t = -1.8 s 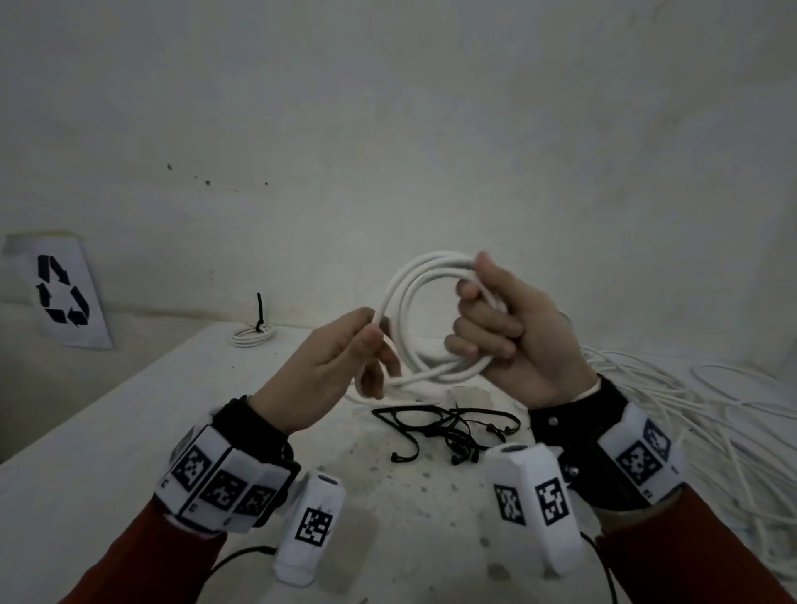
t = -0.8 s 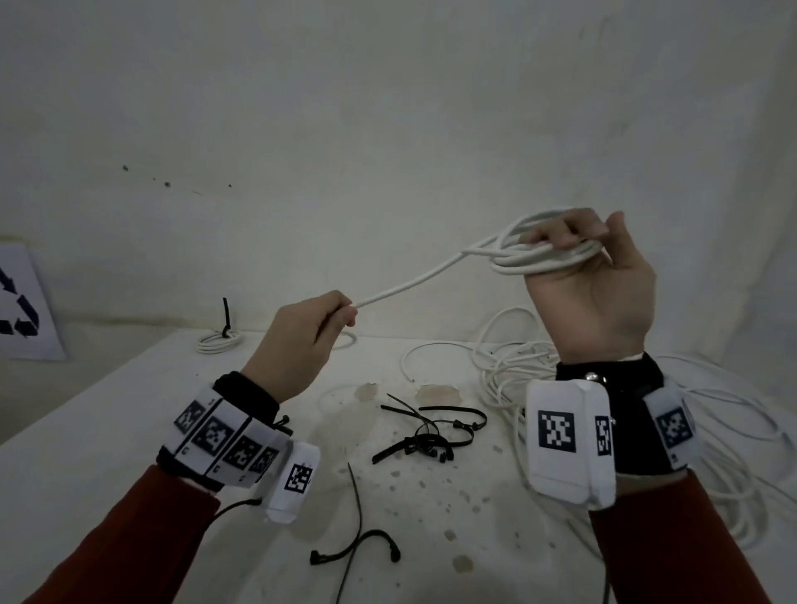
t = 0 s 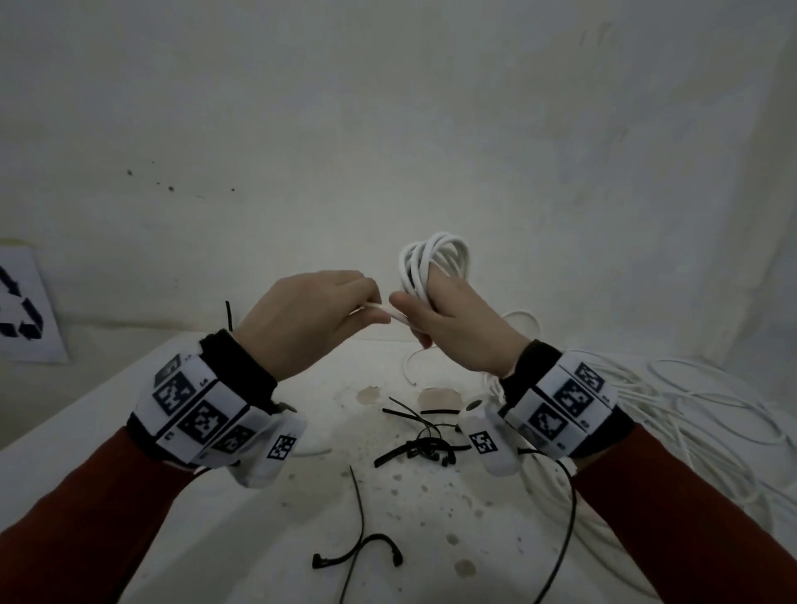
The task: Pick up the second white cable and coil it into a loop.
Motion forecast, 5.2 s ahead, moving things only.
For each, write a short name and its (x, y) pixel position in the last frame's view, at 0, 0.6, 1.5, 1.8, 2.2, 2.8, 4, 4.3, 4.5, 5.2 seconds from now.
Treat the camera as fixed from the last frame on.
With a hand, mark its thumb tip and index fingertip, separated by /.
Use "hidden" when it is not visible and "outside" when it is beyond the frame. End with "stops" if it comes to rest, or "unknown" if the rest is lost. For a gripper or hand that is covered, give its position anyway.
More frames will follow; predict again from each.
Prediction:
white cable: (430, 268) (425, 316) (598, 260) (638, 234) (623, 234) (450, 344) (536, 265) (440, 321) (416, 350) (419, 360)
left hand: (391, 311)/(368, 312) (374, 308)/(335, 294) (296, 286)/(285, 303) (365, 358)/(367, 358) (398, 375)/(404, 366) (383, 267)/(384, 266) (393, 347)/(416, 342) (395, 311)/(410, 307) (393, 309)/(405, 301) (428, 333)/(415, 321)
right hand: (391, 291)/(411, 315) (416, 346)/(475, 352) (677, 233)/(681, 273) (729, 209)/(723, 218) (554, 229)/(561, 232) (464, 330)/(480, 387) (503, 255)/(501, 263) (422, 303)/(420, 356) (440, 287)/(401, 374) (434, 292)/(427, 364)

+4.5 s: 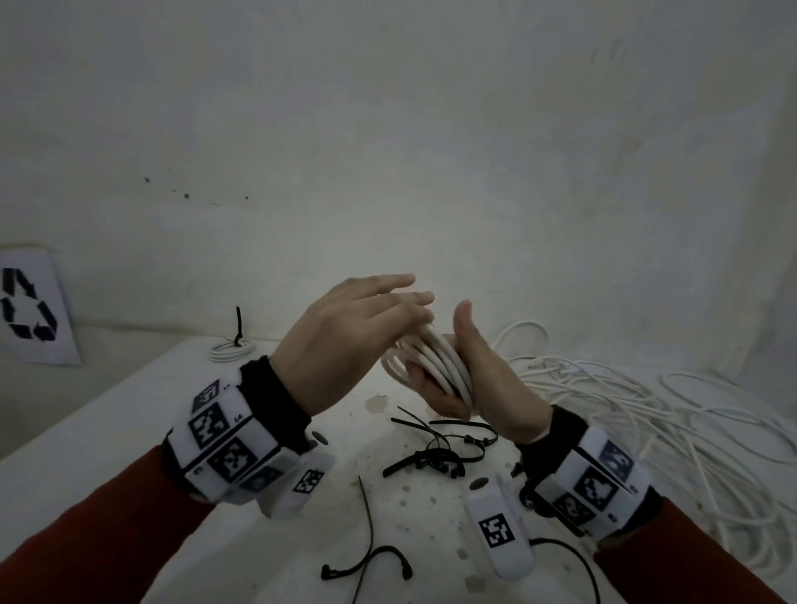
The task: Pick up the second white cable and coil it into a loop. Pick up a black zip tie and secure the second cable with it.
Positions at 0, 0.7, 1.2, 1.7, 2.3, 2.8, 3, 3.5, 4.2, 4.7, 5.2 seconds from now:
white cable: (430, 361) (431, 371) (443, 374) (419, 388) (329, 419) (323, 389) (327, 372) (373, 322) (423, 350) (435, 358) (442, 363)
black zip tie: (371, 538) (371, 538) (371, 538) (371, 538) (371, 538) (352, 551) (381, 459) (392, 329) (431, 303) (435, 310) (443, 308)
left hand: (407, 320)/(419, 312) (441, 344)/(427, 332) (420, 341)/(418, 367) (411, 370)/(408, 386) (324, 376)/(312, 402) (301, 349)/(302, 378) (304, 334)/(308, 363) (357, 287)/(350, 314) (436, 329)/(432, 326) (436, 338)/(435, 335) (442, 335)/(445, 340)
right hand: (455, 300)/(414, 385) (448, 304)/(440, 375) (466, 327)/(442, 339) (444, 333)/(432, 375) (372, 467)/(383, 467) (363, 551)/(363, 541) (388, 471)/(391, 466) (398, 338)/(411, 336) (426, 314)/(430, 307) (455, 294)/(451, 285) (449, 310)/(447, 301)

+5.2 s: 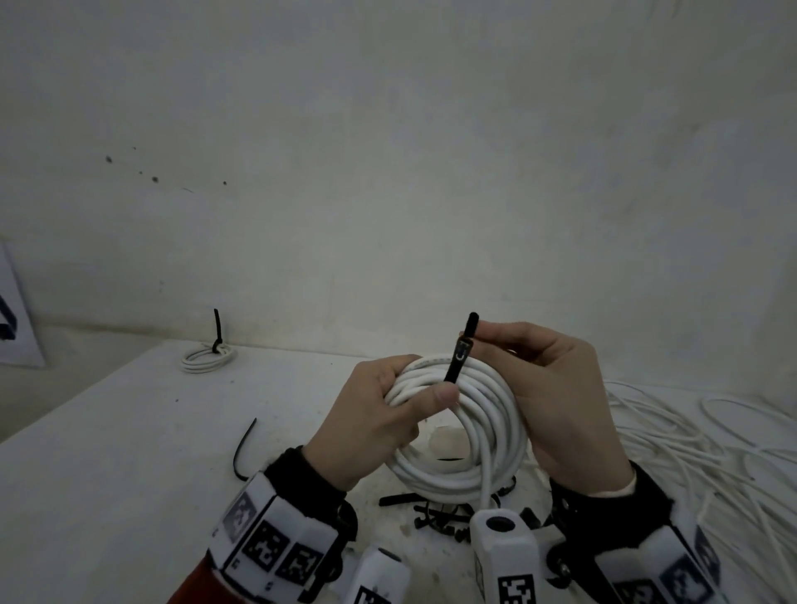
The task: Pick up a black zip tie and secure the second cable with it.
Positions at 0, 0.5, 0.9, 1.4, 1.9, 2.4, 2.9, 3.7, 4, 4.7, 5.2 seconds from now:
white cable: (456, 427) (464, 436) (474, 439) (443, 440) (419, 439) (416, 440) (407, 391) (378, 359) (376, 369) (389, 373) (389, 357)
black zip tie: (461, 350) (461, 358) (467, 360) (459, 373) (446, 375) (450, 382) (434, 389) (407, 350) (410, 374) (420, 389) (413, 370)
left hand: (458, 386)/(461, 391) (453, 382)/(455, 401) (451, 385)/(453, 405) (459, 397)/(451, 398) (451, 394)/(430, 399) (446, 410)/(432, 398) (445, 409)/(428, 380) (416, 370)/(400, 347) (396, 366)/(394, 340) (392, 354)/(400, 341) (393, 347)/(403, 333)
right hand: (467, 350)/(465, 333) (464, 355)/(469, 348) (465, 360)/(475, 354) (464, 354)/(467, 371) (465, 350)/(450, 372) (458, 362)/(459, 315) (444, 363)/(442, 405) (435, 363)/(431, 386) (429, 373)/(406, 403) (430, 371)/(399, 398) (425, 362)/(398, 383)

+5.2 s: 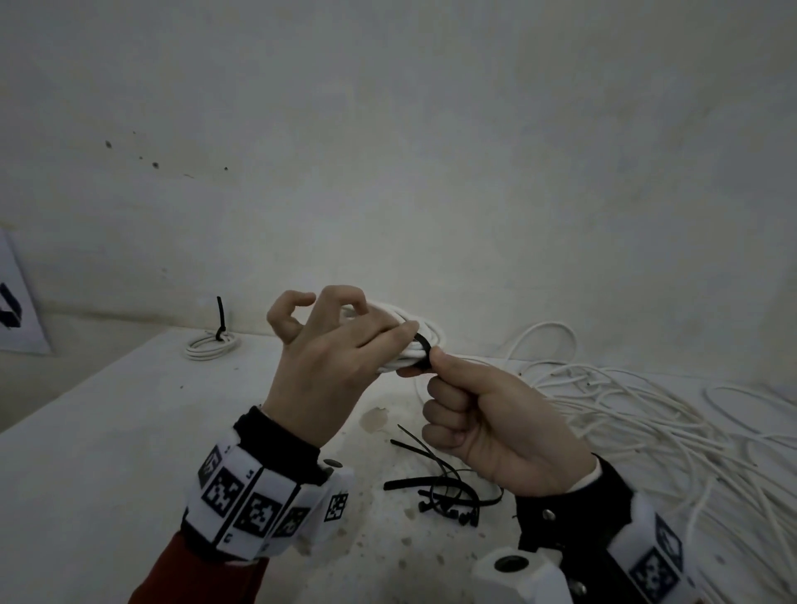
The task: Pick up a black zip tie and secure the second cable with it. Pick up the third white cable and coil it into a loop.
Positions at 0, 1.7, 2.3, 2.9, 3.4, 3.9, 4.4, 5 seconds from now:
white cable: (401, 336) (251, 344) (254, 349) (257, 355) stops
black zip tie: (425, 351) (255, 325) stops
white cable: hidden hidden hidden (605, 526) (614, 460) (644, 300) (625, 197) outside
left hand: (399, 333)/(410, 318) (241, 335)/(229, 344) (301, 321)/(303, 323) (531, 417)/(546, 416) (593, 449)/(594, 439) (538, 220)/(546, 234) (580, 103)/(579, 133) outside
right hand: (431, 348)/(405, 369) (273, 356)/(282, 360) (331, 341)/(337, 344) (566, 526)/(607, 521) (629, 443)/(644, 464) (769, 351)/(759, 373) (635, 242)/(681, 231) (689, 185)/(734, 236)

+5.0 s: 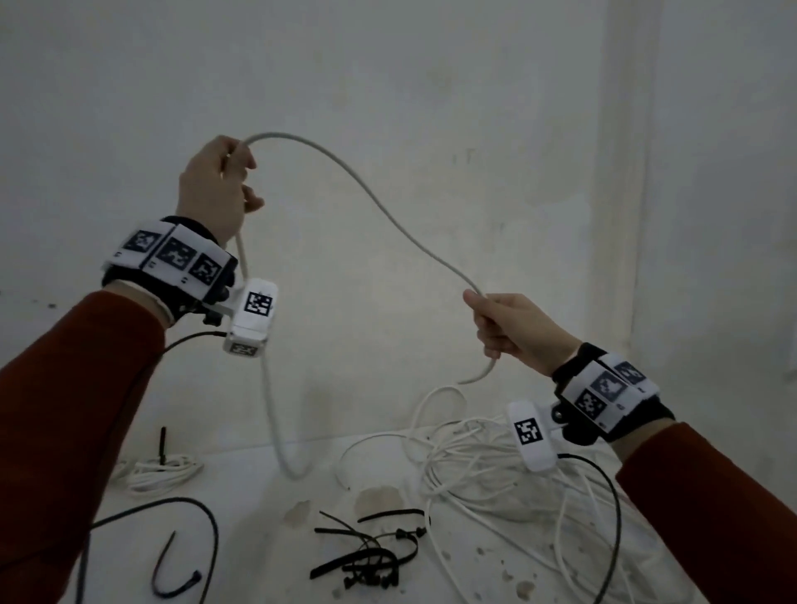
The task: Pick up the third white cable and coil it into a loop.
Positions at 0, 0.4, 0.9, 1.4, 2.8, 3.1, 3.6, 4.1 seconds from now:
white cable: (342, 168) (307, 194) (362, 300) (386, 408) (366, 338) (422, 286) (433, 352) (368, 388)
left hand: (238, 142)/(252, 164) (186, 176)/(206, 179) (248, 302)/(248, 306) (264, 376)/(275, 374) (282, 309)/(287, 307) (298, 355)/(320, 331) (319, 388)/(333, 388) (338, 368)/(343, 352)
right hand: (464, 291)/(490, 318) (518, 295)/(519, 316) (561, 236)/(552, 220) (417, 328)/(409, 337) (390, 305)/(419, 347) (489, 267)/(487, 300) (447, 279)/(433, 298) (370, 346)/(396, 417)

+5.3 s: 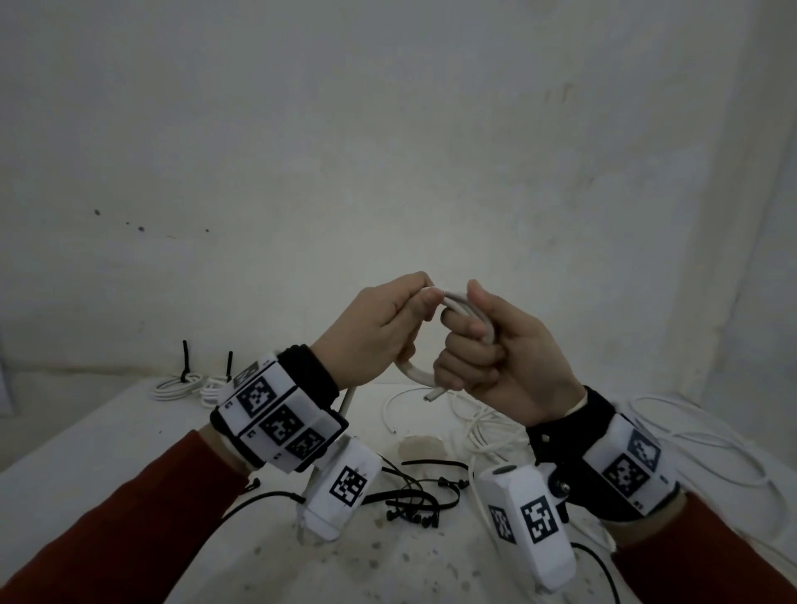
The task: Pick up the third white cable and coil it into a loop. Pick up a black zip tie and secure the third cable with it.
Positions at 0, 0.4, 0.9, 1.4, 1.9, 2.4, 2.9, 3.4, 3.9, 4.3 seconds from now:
white cable: (446, 336) (532, 280) (587, 271) (540, 303) (430, 358) (422, 346) (396, 388) (316, 428) (308, 402) (360, 362)
black zip tie: hidden hidden hidden outside outside outside outside outside (324, 539) (347, 379)
left hand: (438, 284)/(428, 314) (391, 336)/(390, 349) (379, 342)/(372, 354) (381, 374)/(384, 371) (358, 314)/(367, 311) (376, 337)/(406, 332) (353, 348)/(376, 378) (280, 387)/(299, 417) (271, 366)/(287, 386) (322, 328)/(331, 352)
right hand: (463, 283)/(476, 332) (585, 259)/(587, 286) (678, 263)/(667, 272) (519, 273)/(514, 298) (440, 341)/(450, 411) (462, 299)/(454, 369) (435, 348)/(412, 387) outside (370, 549)/(373, 536) (369, 389)/(376, 392)

